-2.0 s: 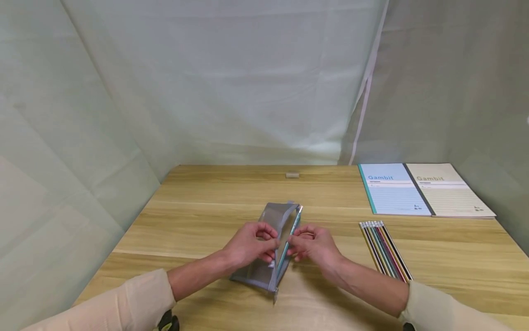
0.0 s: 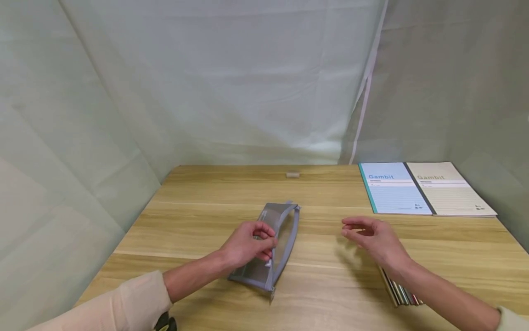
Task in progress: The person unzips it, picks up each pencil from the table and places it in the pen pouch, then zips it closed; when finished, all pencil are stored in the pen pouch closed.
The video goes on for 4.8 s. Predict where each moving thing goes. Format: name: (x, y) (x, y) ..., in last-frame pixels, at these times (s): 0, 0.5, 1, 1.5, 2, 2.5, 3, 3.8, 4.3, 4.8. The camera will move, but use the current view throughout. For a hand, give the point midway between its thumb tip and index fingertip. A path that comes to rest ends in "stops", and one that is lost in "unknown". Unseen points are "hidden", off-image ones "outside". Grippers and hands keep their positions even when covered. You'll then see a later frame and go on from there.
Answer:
black pencil: (402, 258) (402, 258) (402, 258) (402, 258) (403, 259) (406, 258) (405, 255) (408, 250) (402, 239) (375, 230)
right hand: (334, 227) (374, 227) (389, 237) (389, 244) (391, 246) (391, 245) (390, 245) (394, 237) (389, 225) (366, 217)

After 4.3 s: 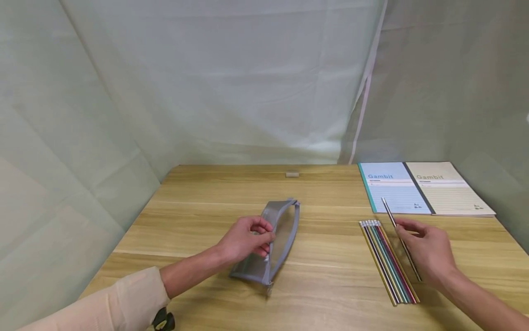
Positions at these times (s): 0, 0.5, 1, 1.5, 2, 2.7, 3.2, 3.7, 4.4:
black pencil: (402, 239) (375, 229) (348, 226) (323, 227) (300, 234) (288, 235) (284, 236) (276, 234) (271, 232)
left hand: (265, 236) (265, 236) (265, 236) (265, 236) (266, 236) (266, 236) (266, 236) (266, 236) (259, 226)
right hand: (388, 225) (366, 216) (338, 213) (316, 216) (295, 223) (282, 227) (276, 234) (279, 233) (318, 232)

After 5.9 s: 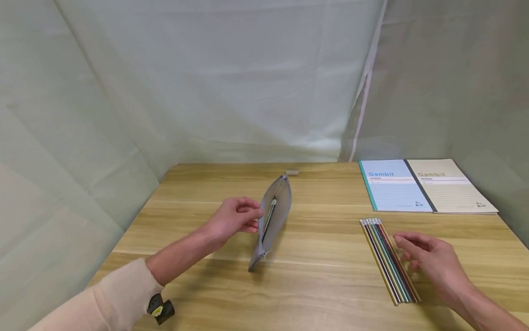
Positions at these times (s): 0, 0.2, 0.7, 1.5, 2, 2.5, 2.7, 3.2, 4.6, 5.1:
gray mesh pen pouch: (272, 220) (270, 225) (268, 232) (266, 240) (266, 243) stops
yellow pencil: (399, 258) (399, 258) (399, 258) (399, 258) (401, 258) (401, 256) (402, 256) (404, 253) (332, 227) (303, 232)
left hand: (252, 213) (255, 216) (260, 224) (265, 233) (265, 236) stops
right hand: (387, 238) (391, 239) (394, 242) (388, 247) (389, 247) (389, 247) (388, 246) (391, 243) (325, 216) (296, 222)

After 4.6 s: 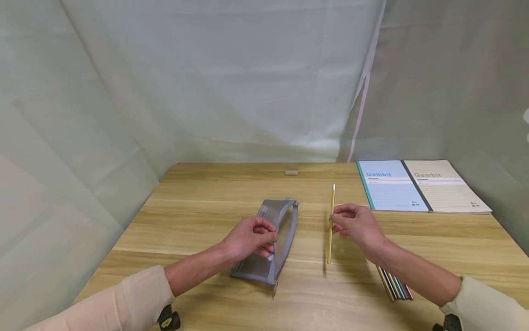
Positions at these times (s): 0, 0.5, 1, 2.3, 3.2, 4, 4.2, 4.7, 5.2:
yellow pencil: (331, 224) (303, 229) (288, 234) hidden hidden hidden hidden hidden hidden
right hand: (324, 215) (296, 220) (281, 225) (285, 232) (371, 236) (380, 240) stops

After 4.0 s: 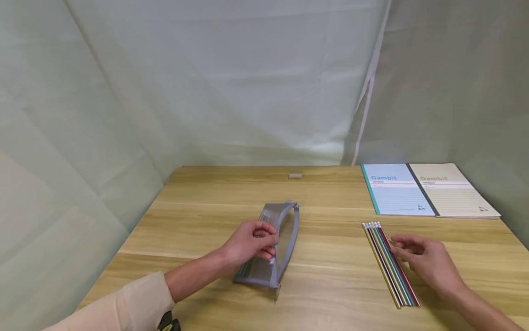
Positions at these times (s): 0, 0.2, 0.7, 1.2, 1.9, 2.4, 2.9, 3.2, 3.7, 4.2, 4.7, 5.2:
red pencil: (398, 262) (398, 262) (400, 262) (401, 262) (402, 258) (400, 257) (403, 253) (402, 249) (382, 229) (344, 226) (311, 229) (296, 234)
right hand: (385, 245) (384, 245) (385, 247) (385, 246) (384, 246) (382, 246) (385, 241) (385, 236) (369, 216) (334, 215) (307, 220) (291, 228)

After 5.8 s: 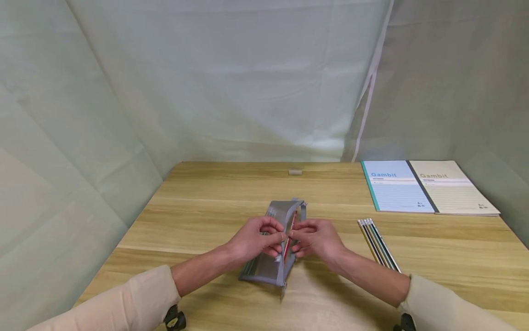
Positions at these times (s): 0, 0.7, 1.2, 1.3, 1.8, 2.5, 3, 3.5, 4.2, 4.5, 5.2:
white and black striped pencil: (392, 257) (392, 257) (392, 257) (392, 257) (392, 257) (396, 256) (398, 255) (397, 252) (398, 243) (388, 232) (353, 223)
right hand: (282, 231) (320, 238) (363, 239) (368, 239) (380, 241) (380, 243) (380, 242) (381, 240) (379, 232) (370, 221) (341, 208)

